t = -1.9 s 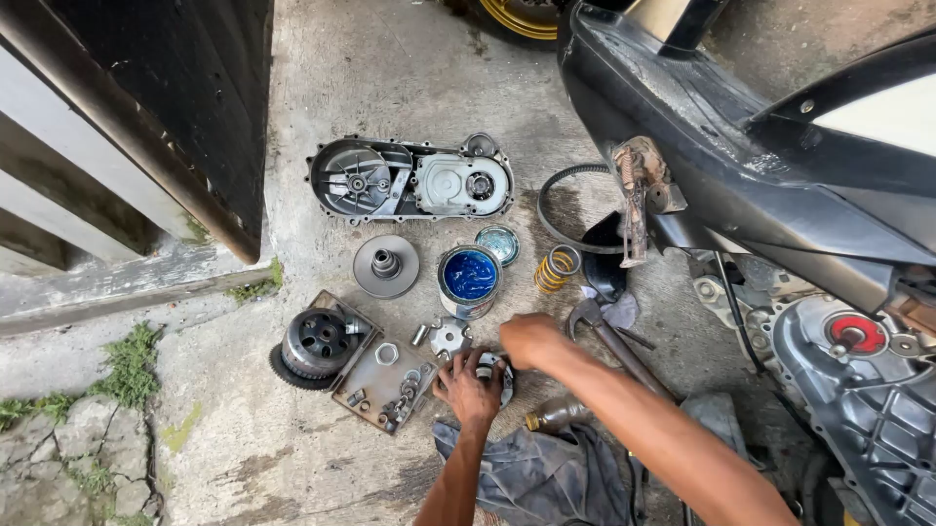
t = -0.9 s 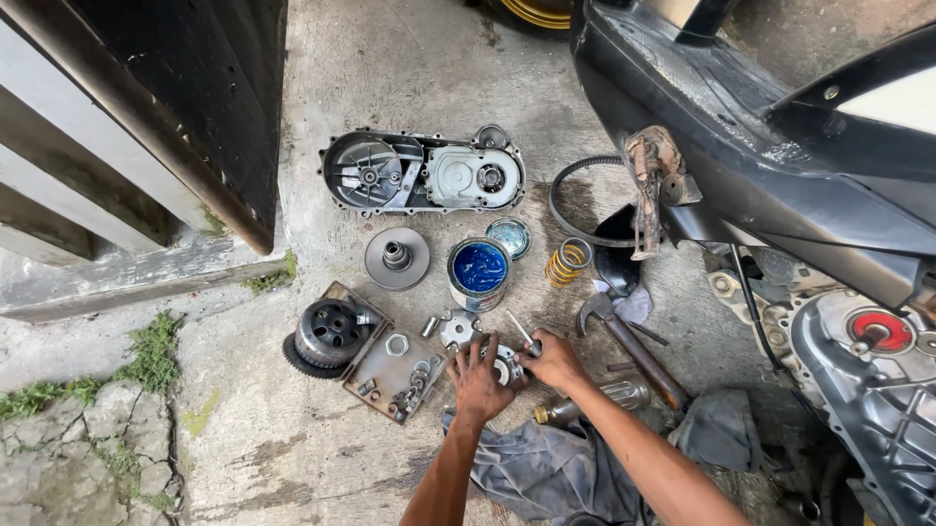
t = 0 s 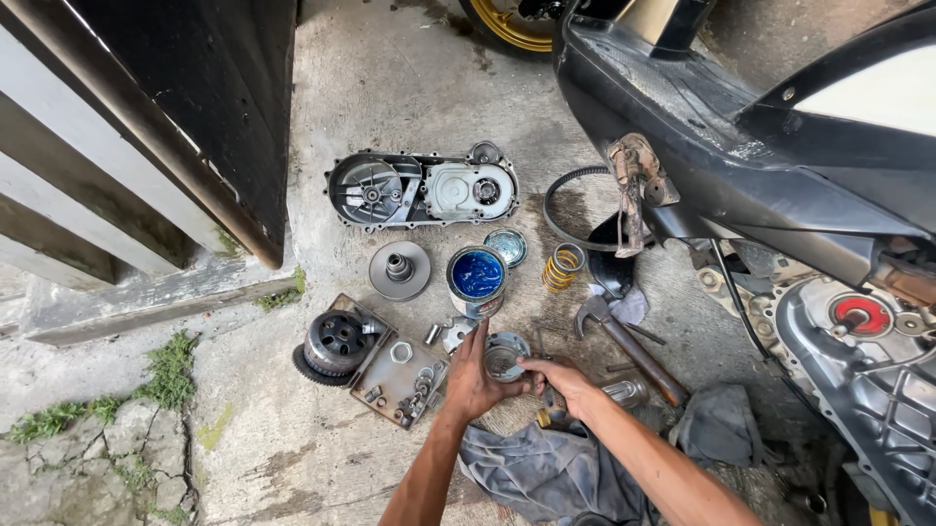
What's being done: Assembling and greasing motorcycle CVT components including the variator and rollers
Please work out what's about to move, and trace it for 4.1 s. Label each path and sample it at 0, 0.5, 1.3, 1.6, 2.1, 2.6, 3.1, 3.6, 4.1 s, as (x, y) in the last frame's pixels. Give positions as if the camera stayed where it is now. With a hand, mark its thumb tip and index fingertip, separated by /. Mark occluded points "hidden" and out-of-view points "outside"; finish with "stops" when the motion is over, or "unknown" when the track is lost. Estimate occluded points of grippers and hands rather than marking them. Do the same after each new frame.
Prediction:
round silver clutch shoe assembly: (506, 358) (493, 362) (457, 349) (459, 345) (458, 346) (461, 344) (466, 344) (464, 342) (485, 354)
wooden-handled screwdriver: (553, 383) (536, 402) (546, 357) (554, 359) (550, 365) (543, 361) (531, 374) (538, 347) (545, 347)
left hand: (529, 391)/(484, 320) (444, 355)/(469, 331) (415, 333)/(440, 329) (424, 324)/(445, 327) (425, 323)/(450, 327) (427, 328)/(457, 319) (434, 324)/(457, 318) (429, 315)/(458, 317) (453, 351)/(468, 343)
right hand: (519, 367)/(531, 369) (507, 377)/(515, 393) (542, 354)/(538, 345) (563, 341)/(548, 346) (539, 379)/(545, 369) (543, 371)/(546, 379) (533, 383)/(539, 390) (536, 363)/(534, 356) (516, 362)/(532, 367)

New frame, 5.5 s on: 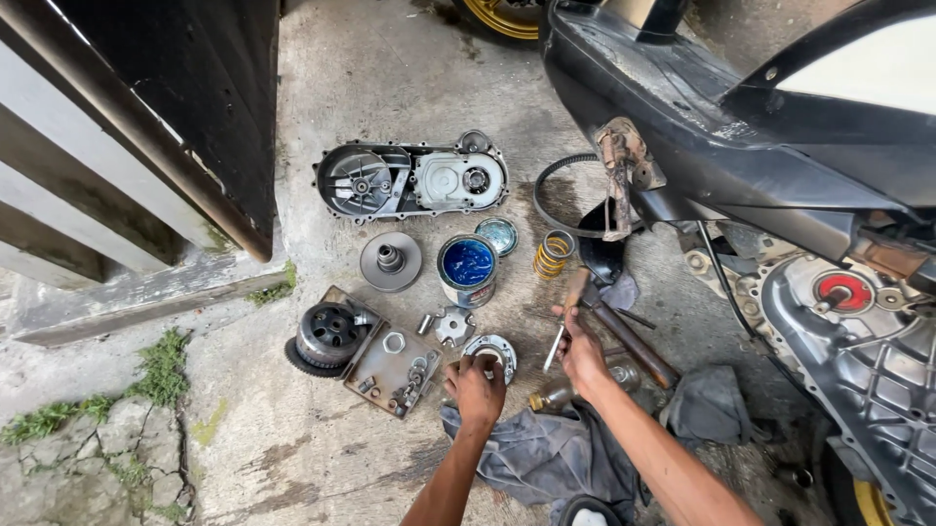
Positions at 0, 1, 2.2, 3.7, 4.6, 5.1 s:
wooden-handled screwdriver: (566, 317) (546, 360) (552, 387) (542, 390) (537, 384) (524, 360)
left hand: (497, 367)/(495, 364) (507, 366)/(504, 365) (509, 370)/(500, 358) (511, 366)/(494, 336) stops
right hand: (573, 310)/(554, 313) (551, 372)/(550, 354) (557, 399)/(549, 386) (532, 398)/(535, 380) (529, 389)/(528, 369) (537, 372)/(540, 381)

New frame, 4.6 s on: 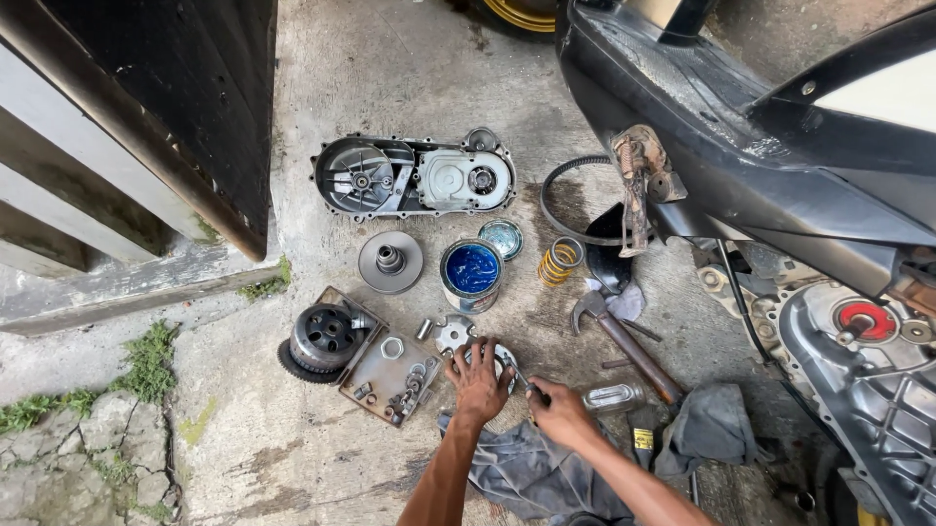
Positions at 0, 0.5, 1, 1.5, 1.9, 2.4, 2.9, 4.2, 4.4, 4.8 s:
round silver clutch shoe assembly: (494, 367) (497, 366) (495, 369) (496, 372) (498, 372) (498, 374) (496, 371) (468, 352) (456, 351) (455, 342)
wooden-handled screwdriver: (540, 393) (524, 363) (537, 356) (530, 348) (552, 343) (557, 352) (569, 365) (531, 404) (561, 358) (559, 371)
left hand: (510, 370)/(491, 340) (511, 365)/(496, 344) (506, 365)/(494, 345) (513, 361)/(493, 344) (513, 358)/(495, 345) (501, 349)/(490, 337) (519, 394)/(466, 350) (440, 346)/(456, 328) (418, 327)/(439, 328) (417, 317)/(436, 318)
right hand: (531, 398)/(531, 378) (539, 379)/(541, 389) (533, 358)/(533, 370) (536, 356)/(538, 360) (554, 354)/(556, 348) (544, 355)/(543, 347) (560, 353)/(559, 345) (515, 345)/(497, 360) (547, 340)/(536, 345) (555, 361)/(550, 348)

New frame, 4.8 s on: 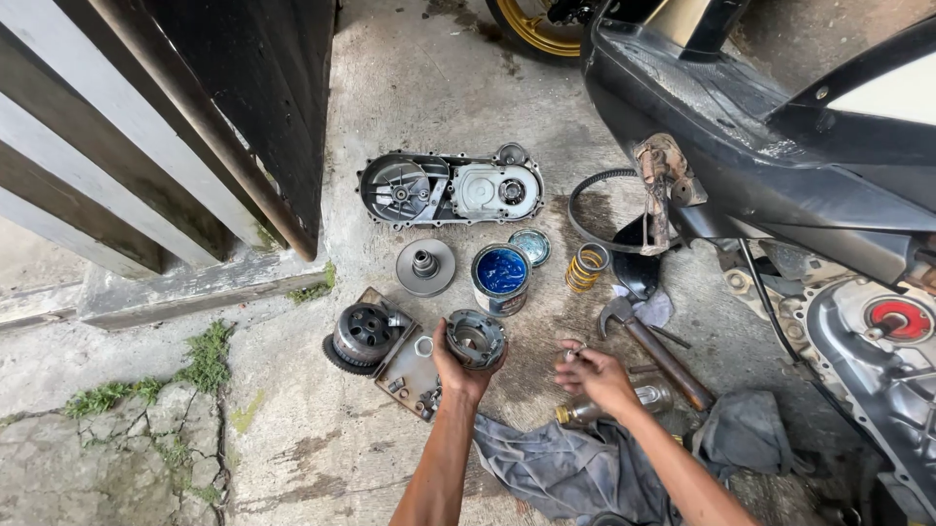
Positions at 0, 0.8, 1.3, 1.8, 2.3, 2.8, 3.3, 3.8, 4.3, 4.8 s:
round silver clutch shoe assembly: (475, 338) (474, 335) (479, 340) (485, 346) (484, 361) (504, 367) stops
wooden-handled screwdriver: (572, 355) (522, 368) (565, 367) (580, 358) stops
left hand: (441, 311)/(458, 316) (445, 320)/(467, 308) (445, 326)/(473, 314) (449, 320)/(480, 317) (453, 339)/(482, 338) (478, 362)/(496, 357) (492, 378)/(484, 366) (427, 382)/(418, 376) (433, 390)/(429, 387) (429, 386)/(426, 386)
right hand: (571, 358)/(567, 347) (525, 376)/(528, 376) (565, 365)/(564, 381) (588, 364)/(582, 349) (562, 354)/(561, 349) (527, 374)/(524, 378) (535, 381)/(535, 383) (547, 368)/(554, 363) (546, 371)/(545, 369) (549, 372)/(547, 369)

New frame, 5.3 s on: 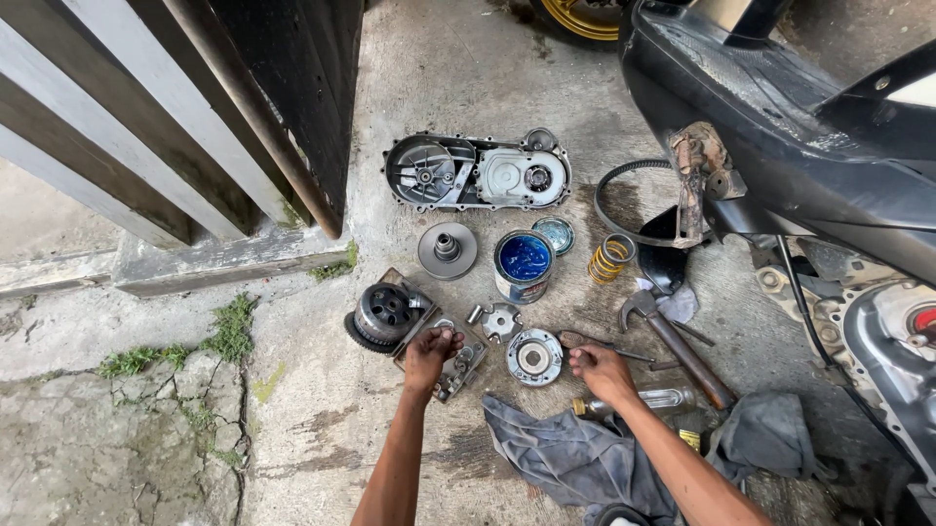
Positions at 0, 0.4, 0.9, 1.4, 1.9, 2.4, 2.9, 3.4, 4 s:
left hand: (447, 333)/(450, 331) (515, 358)/(521, 358) (522, 377)/(497, 366) (521, 381)/(506, 363) (554, 360)/(552, 354) (537, 350)/(542, 356) (544, 343)/(548, 346) (563, 379)/(522, 331) (554, 367)/(524, 335)
right hand: (578, 356)/(569, 356) (547, 359)/(540, 352) (571, 362)/(566, 355) (575, 355)/(569, 347) (571, 349)/(562, 343) (559, 363)/(559, 332) (557, 350)/(556, 345) (555, 351)/(554, 348) (548, 353)/(547, 350)

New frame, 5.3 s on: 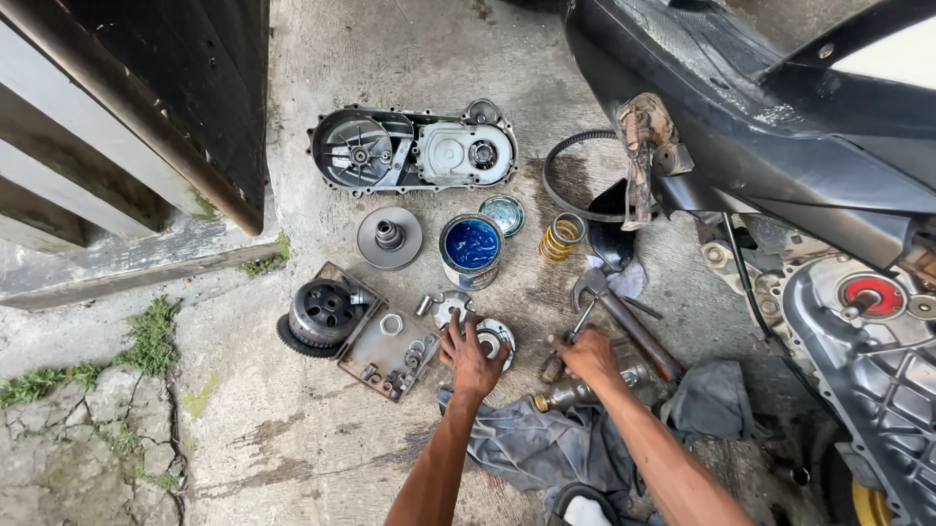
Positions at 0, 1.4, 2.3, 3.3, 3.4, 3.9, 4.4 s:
wooden-handled screwdriver: (570, 339) (544, 357) (530, 358) (515, 330) hidden hidden hidden
right hand: (556, 345)/(572, 351) (542, 372)/(538, 358) (531, 369)/(528, 352) (530, 338)/(529, 340) (523, 331)/(523, 335) (522, 330)/(522, 334) (512, 331)/(511, 336)

